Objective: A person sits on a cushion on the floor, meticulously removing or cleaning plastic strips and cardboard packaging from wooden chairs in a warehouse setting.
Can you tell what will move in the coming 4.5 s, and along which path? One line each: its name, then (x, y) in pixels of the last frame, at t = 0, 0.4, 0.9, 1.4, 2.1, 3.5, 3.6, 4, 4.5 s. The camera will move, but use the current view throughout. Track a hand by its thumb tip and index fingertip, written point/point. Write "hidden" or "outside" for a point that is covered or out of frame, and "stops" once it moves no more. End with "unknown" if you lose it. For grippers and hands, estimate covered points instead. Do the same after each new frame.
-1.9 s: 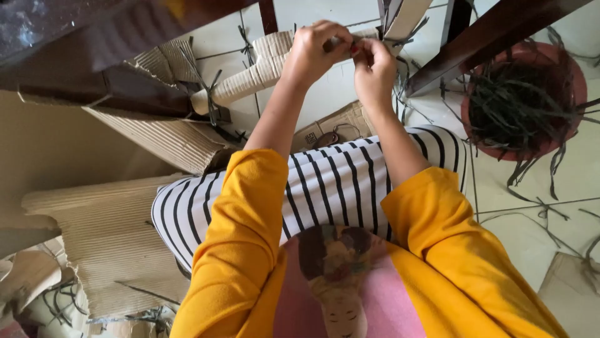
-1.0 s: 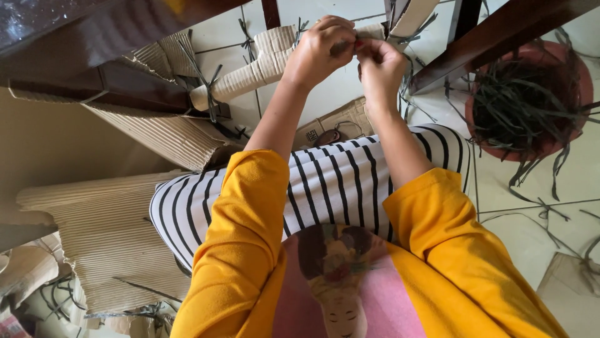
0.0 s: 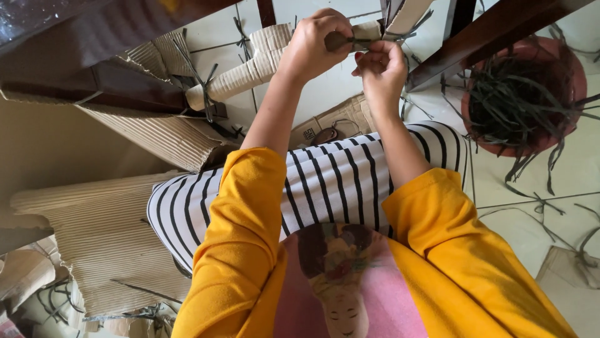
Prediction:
dark wooden chair with cardboard-wrapped legs: (173, 21) (173, 21) (173, 21) (173, 21) (173, 21) outside outside outside outside
left hand: (346, 44)/(350, 35) (340, 39)/(345, 37) (342, 41)/(340, 44) (340, 25)/(345, 25) (228, 140)/(220, 135) (203, 116)/(167, 100) (208, 125)/(173, 107) (215, 136)/(181, 118) (214, 125)/(181, 110)
right hand: (360, 58)/(368, 50) (359, 50)/(361, 51) (368, 53)/(363, 52) (356, 57)/(360, 61) (320, 88)/(320, 81) (297, 63)/(304, 46) (298, 79)/(309, 53) (291, 103)/(312, 61) (285, 85)/(301, 39)

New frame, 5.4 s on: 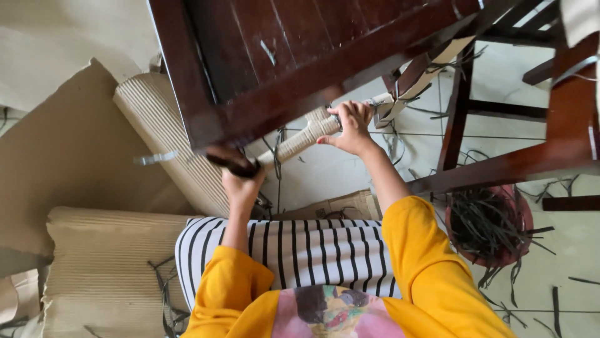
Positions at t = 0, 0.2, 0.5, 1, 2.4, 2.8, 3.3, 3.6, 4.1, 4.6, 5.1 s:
dark wooden chair with cardboard-wrapped legs: (300, 47) (300, 57) (296, 60) (302, 54) (329, 64) (351, 61) (358, 11) outside outside outside outside
left hand: (259, 169)/(248, 166) (278, 185)/(269, 182) (293, 204)/(281, 196) (301, 208)/(277, 178) (331, 197)/(321, 192) (354, 186)/(352, 177) (350, 197)/(360, 179) (317, 206)/(323, 199) (283, 183)/(288, 175) (221, 99)/(205, 92) (220, 65)/(211, 50)
right hand: (317, 142)/(331, 112) (329, 150)/(344, 119) (336, 151)/(349, 120) (335, 206)/(350, 197) (316, 194)/(350, 182) (344, 179)/(376, 176) (356, 176)/(389, 166) (350, 174)/(391, 168) (361, 170)/(395, 164) (368, 168)/(399, 169) (374, 176)/(395, 174)

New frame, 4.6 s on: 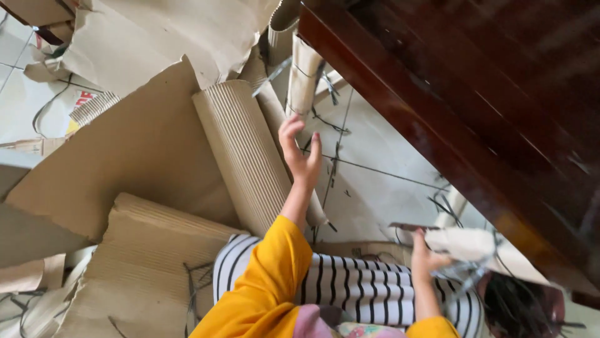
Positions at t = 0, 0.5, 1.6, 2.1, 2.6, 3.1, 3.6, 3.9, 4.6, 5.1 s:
dark wooden chair with cardboard-wrapped legs: (487, 75) (425, 54) (536, 111) (571, 145) (504, 164) (498, 194) (385, 189) stops
roll of corrugated cardboard: (244, 155) (244, 155) (244, 155) (244, 155) (244, 155) (244, 155) (244, 155) (244, 155) (230, 161) (285, 164)
left hand: (315, 132)/(303, 124) (316, 94)/(310, 78) (284, 154)/(269, 138) (297, 179)/(275, 158) (292, 180)/(276, 166) (296, 175)/(273, 154) (268, 255)/(271, 250) (257, 244)/(262, 260) (272, 260)/(230, 233) (281, 286)/(195, 262)
right hand: (423, 224)/(455, 232) (427, 233)/(451, 237) (434, 233)/(459, 234) (450, 240)/(473, 239) (444, 227)/(472, 233) (450, 223)/(487, 224) (335, 258)/(336, 244) (292, 242)/(291, 213) (294, 213)/(268, 197) (434, 314)/(420, 286)

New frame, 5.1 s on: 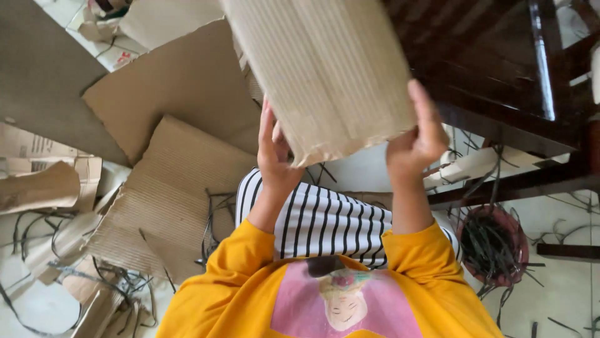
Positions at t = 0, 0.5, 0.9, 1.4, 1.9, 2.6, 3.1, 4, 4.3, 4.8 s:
roll of corrugated cardboard: (319, 70) (473, 55) (453, 111) stops
corrugated cardboard sheet: (164, 197) (164, 197) (164, 197) (164, 197) (177, 193) (162, 142) (242, 77) (467, 26) (474, 41) (474, 41)
left hand: (316, 144)/(265, 107) (384, 99)/(401, 70) (333, 149)/(347, 138) (278, 181)/(287, 179) (270, 170)/(276, 175) (271, 169)/(281, 175) (269, 175)/(254, 163) (427, 89)/(421, 56) (397, 98)/(398, 89) (377, 253)/(386, 254)
right hand: (420, 109)/(412, 84) (470, 131)/(508, 109) (448, 162)/(459, 152) (303, 162)/(300, 157) (255, 173)/(261, 167) (272, 123)/(280, 125) (356, 124)/(362, 120) (543, 68)/(530, 77) (573, 122)/(578, 116) (449, 248)/(450, 243)

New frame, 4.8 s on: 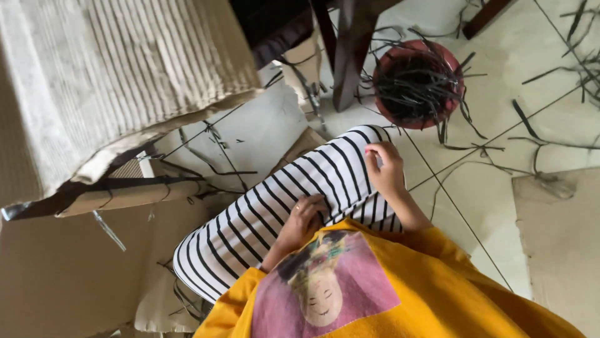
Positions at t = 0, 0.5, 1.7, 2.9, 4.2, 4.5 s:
long black plastic strip: hidden hidden (211, 197) (193, 201) (204, 201) (205, 205)
left hand: (319, 216)/(326, 209) (315, 209)/(297, 199) (263, 228)/(262, 211) (147, 226)/(158, 209) (171, 211)/(168, 208) (173, 213)/(171, 215)
right hand: (369, 150)/(365, 147) (313, 164)/(317, 156) (229, 185)/(228, 189) (276, 152)/(281, 154) (245, 202)/(220, 179) (230, 203)/(223, 200)

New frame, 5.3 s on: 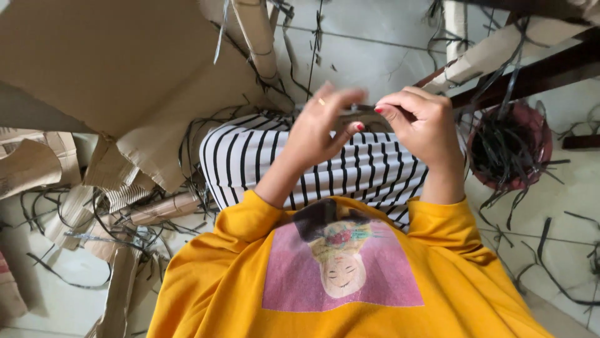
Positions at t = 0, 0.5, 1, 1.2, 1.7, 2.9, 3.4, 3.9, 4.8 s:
long black plastic strip: (369, 108) (433, 91) (331, 110) (275, 135) (257, 145) (316, 69) (384, 83) (393, 114) (429, 103)
thin black plastic strip: hidden (212, 121) (212, 121) (212, 121) (212, 121) (289, 62) (343, 71) (355, 83) (373, 52)
left hand: (364, 126)/(362, 95) (342, 114)/(345, 109) (271, 120)/(272, 122) (267, 128)/(270, 127) (188, 151)/(157, 153) (236, 82)/(243, 88) (275, 79)/(277, 91) (342, 81)/(344, 89) (305, 59)/(311, 70)
right hand: (375, 101)/(378, 106) (538, 13)/outside (403, 76)/(418, 112) (265, 152)/(259, 100) (263, 144)/(260, 139) (255, 96)/(274, 42) (407, 55)/(398, 74) (351, 92)/(348, 92) (454, 73)/(447, 71)

